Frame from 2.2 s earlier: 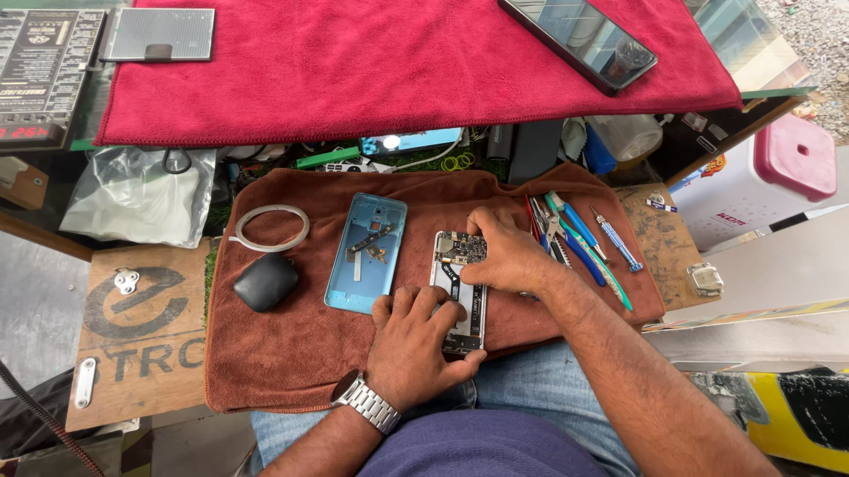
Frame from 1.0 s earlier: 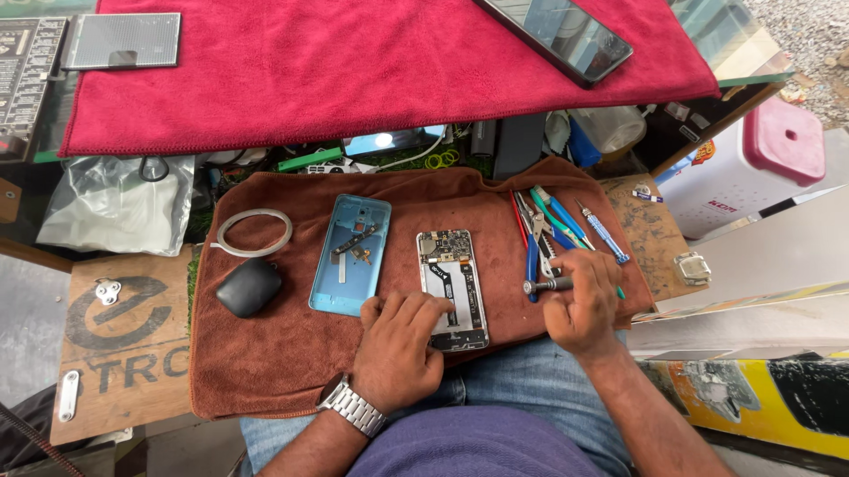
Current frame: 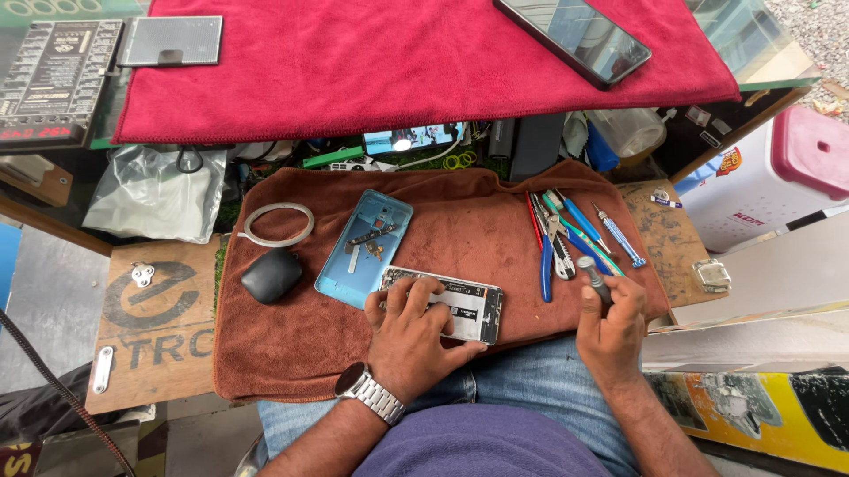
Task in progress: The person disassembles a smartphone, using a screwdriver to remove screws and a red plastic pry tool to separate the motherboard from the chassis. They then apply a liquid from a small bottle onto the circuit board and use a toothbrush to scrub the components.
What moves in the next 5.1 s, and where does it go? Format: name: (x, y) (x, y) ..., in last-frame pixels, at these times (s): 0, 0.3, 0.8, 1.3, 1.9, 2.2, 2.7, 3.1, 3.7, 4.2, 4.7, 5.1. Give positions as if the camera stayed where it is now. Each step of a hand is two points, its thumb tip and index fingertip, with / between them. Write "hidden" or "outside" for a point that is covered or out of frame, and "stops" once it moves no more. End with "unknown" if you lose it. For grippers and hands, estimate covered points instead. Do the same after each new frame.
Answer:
silver precision screwdriver: (600, 285) (579, 250) (535, 243) (527, 246) (508, 262) (513, 258) (504, 265) stops
blue phone back cover: (363, 249) (363, 249) (363, 249) (363, 249) (368, 244) (366, 243) (385, 244) (381, 237) stops
left hand: (478, 354)/(442, 337) (472, 327)/(449, 281) (472, 331)/(449, 276) (478, 340)/(456, 283) (477, 342)/(445, 282) (476, 339)/(441, 280) (473, 339)/(437, 278) (476, 336)/(434, 280) (479, 333)/(422, 266) stops
right hand: (584, 289)/(605, 280) (570, 262)/(572, 247) (528, 244)/(536, 233) (517, 248)/(524, 233) (491, 272)/(508, 241) (491, 268)/(539, 232) (486, 270)/(513, 245) (494, 271)/(518, 241) (500, 278)/(524, 251) (497, 275)/(523, 249) (499, 277)/(529, 252) (510, 272)/(527, 250)

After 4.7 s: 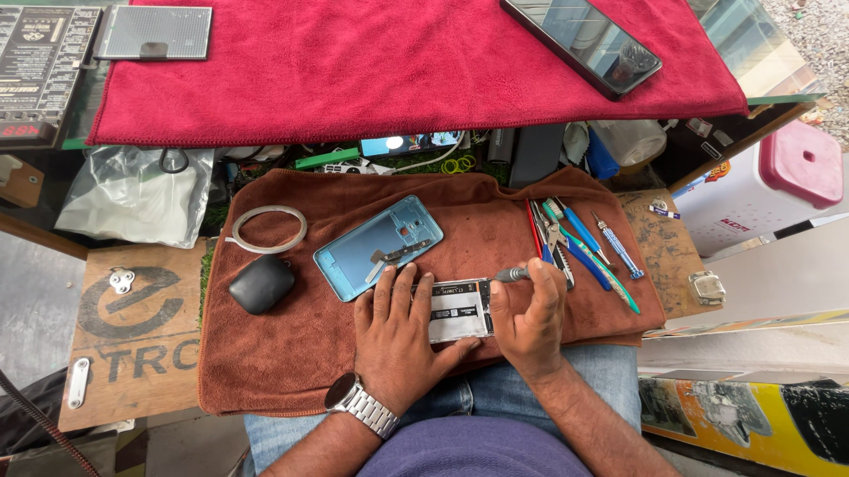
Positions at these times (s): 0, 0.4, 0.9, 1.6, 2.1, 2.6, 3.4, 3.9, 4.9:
silver precision screwdriver: (509, 276) (510, 278) (513, 277) (530, 273) (503, 274) (538, 270) (536, 290) (536, 290) (527, 294)
left hand: (475, 343)/(423, 275) (474, 343)/(423, 276) (475, 343)/(424, 276) (474, 343)/(424, 276) (469, 352)/(461, 290) (467, 343)/(440, 273) (415, 297)/(369, 247) stops
right hand: (499, 288)/(532, 265) (510, 284)/(530, 263) (509, 283)/(534, 263) (516, 279)/(566, 254) (496, 282)/(531, 245) (534, 271)/(576, 240) (533, 294)/(568, 267) (534, 292)/(565, 268) (512, 301)/(553, 274)

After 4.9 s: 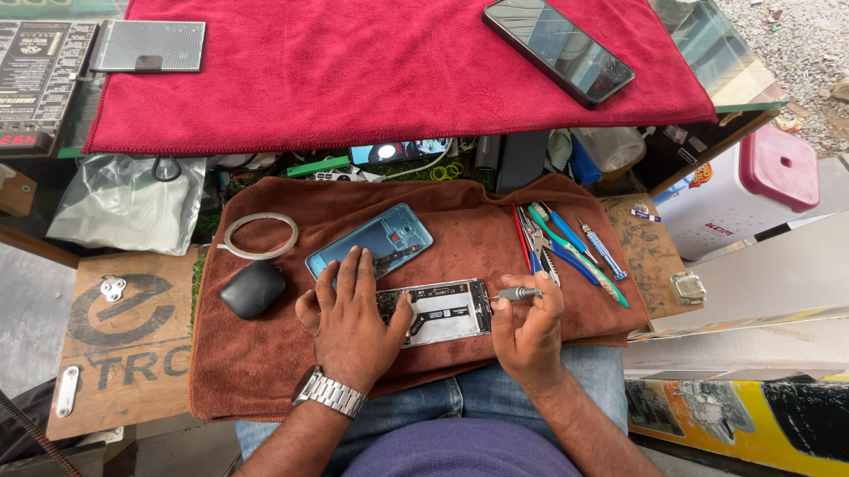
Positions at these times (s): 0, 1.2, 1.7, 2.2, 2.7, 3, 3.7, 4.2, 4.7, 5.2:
silver precision screwdriver: (513, 294) (512, 299) (512, 300) (513, 299) (514, 300) (510, 283) (505, 282) (495, 279) (493, 285) (508, 293)
left hand: (403, 302)/(360, 254) (404, 302)/(362, 256) (404, 302)/(362, 255) (404, 302)/(362, 256) (404, 302)/(362, 256) (406, 300)/(363, 254) (404, 300)/(364, 254) (428, 327)/(422, 298) (431, 326)/(424, 277) (401, 294)/(359, 249)
right hand: (500, 302)/(537, 274) (515, 312)/(540, 278) (517, 307)/(537, 279) (512, 310)/(539, 279) (514, 309)/(539, 278) (491, 283)/(508, 267) (521, 298)/(509, 268) (512, 297)/(524, 265) (505, 300)/(519, 273) (513, 300)/(524, 281)

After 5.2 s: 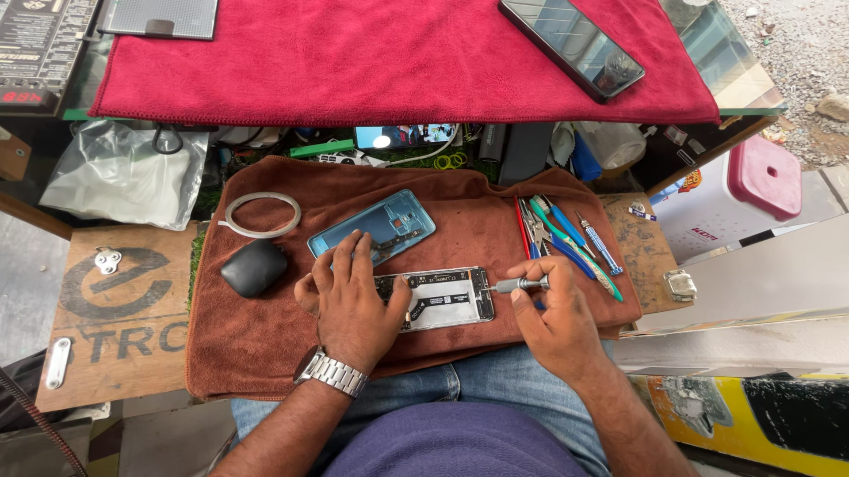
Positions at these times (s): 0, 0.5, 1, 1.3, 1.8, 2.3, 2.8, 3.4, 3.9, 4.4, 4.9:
silver precision screwdriver: (512, 285) (494, 280) (498, 281) (503, 279) (494, 282) (495, 285) (494, 286) (500, 280) (496, 285) (520, 305) (519, 309)
left hand: (404, 283)/(362, 235) (400, 284)/(362, 240) (402, 283)/(364, 239) (401, 284)/(365, 239) (403, 285)/(366, 240) (403, 287)/(373, 243) (403, 288)/(375, 244) (445, 344)/(450, 304) (445, 353)/(454, 296) (409, 284)/(372, 233) (411, 283)/(368, 233)
right hand: (516, 293)/(529, 274) (494, 283)/(497, 270) (481, 270)/(492, 275) (485, 270)/(497, 274) (506, 295)/(495, 267) (487, 294)/(497, 280) (506, 298)/(500, 278) (526, 305)/(517, 273) (512, 306)/(514, 278) (519, 306)/(529, 293) (507, 306)/(523, 301)

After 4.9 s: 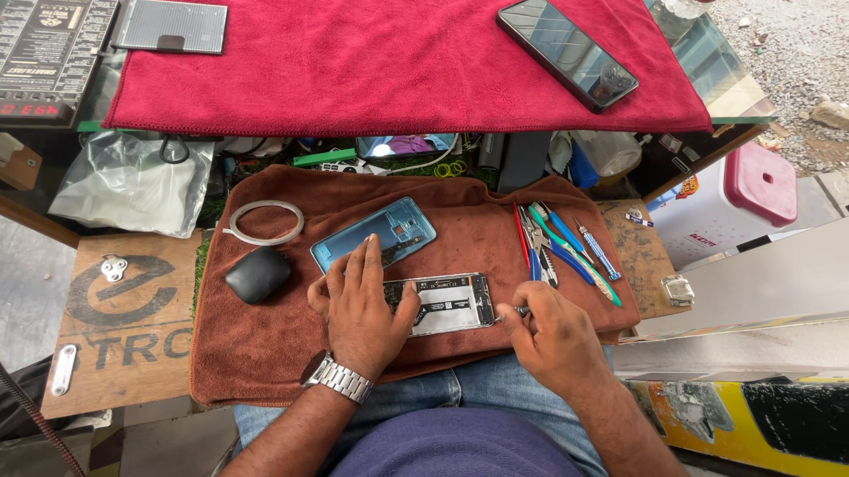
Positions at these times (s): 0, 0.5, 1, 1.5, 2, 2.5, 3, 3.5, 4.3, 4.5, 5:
silver precision screwdriver: (517, 313) (516, 313) (511, 315) (516, 316) (513, 316) (493, 311) (521, 312) (514, 317) (516, 318) (500, 317) (504, 315)
left hand: (410, 288)/(368, 238) (411, 289)/(369, 239) (410, 291)/(373, 242) (411, 290)/(381, 245) (425, 304)/(417, 273) (454, 366)/(472, 317) (401, 289)/(367, 242) (405, 288)/(374, 241) stops
right hand: (505, 310)/(521, 305) (509, 308)/(524, 308) (526, 332)/(513, 294) (512, 321)/(520, 307) (537, 337)/(527, 310) (518, 337)/(514, 308) (526, 318)/(539, 305) (517, 321)/(527, 311) (497, 311)/(511, 311) (506, 335)/(503, 306) (493, 324)/(502, 303)

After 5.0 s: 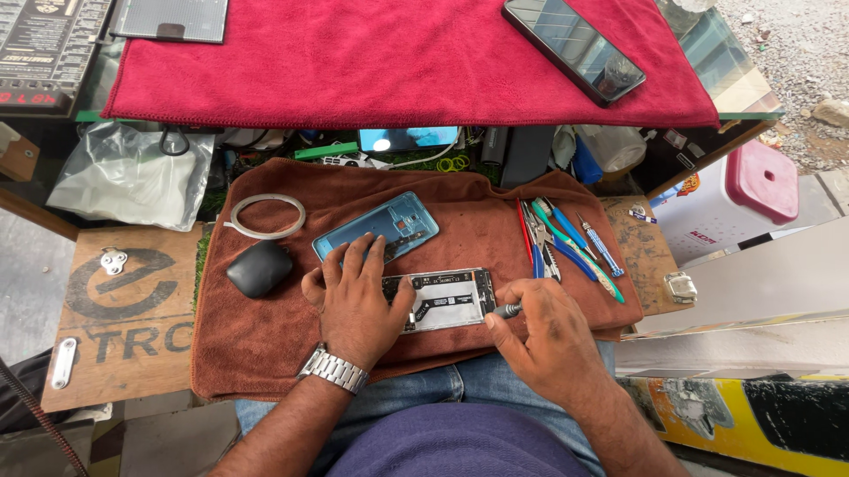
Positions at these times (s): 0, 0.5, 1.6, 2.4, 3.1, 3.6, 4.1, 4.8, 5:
silver precision screwdriver: (507, 311) (508, 312) (502, 312) (503, 267) stops
red plastic pry tool: (525, 232) (525, 232) (525, 232) (525, 232) (525, 232) (525, 232) (521, 234) (559, 242) (548, 289)
left hand: (406, 284)/(377, 241) (406, 284)/(378, 239) (462, 334)/(451, 301) (391, 269)/(382, 261) (419, 295)/(402, 260) (414, 294)/(403, 270) stops
right hand: (496, 320)/(506, 299) (498, 320)/(509, 305) (512, 327)/(526, 299) (515, 306)/(519, 285) (518, 263)/(534, 240) (520, 252)/(540, 249) (519, 260)/(533, 258) (571, 248)/(563, 260) (561, 300)/(554, 311)

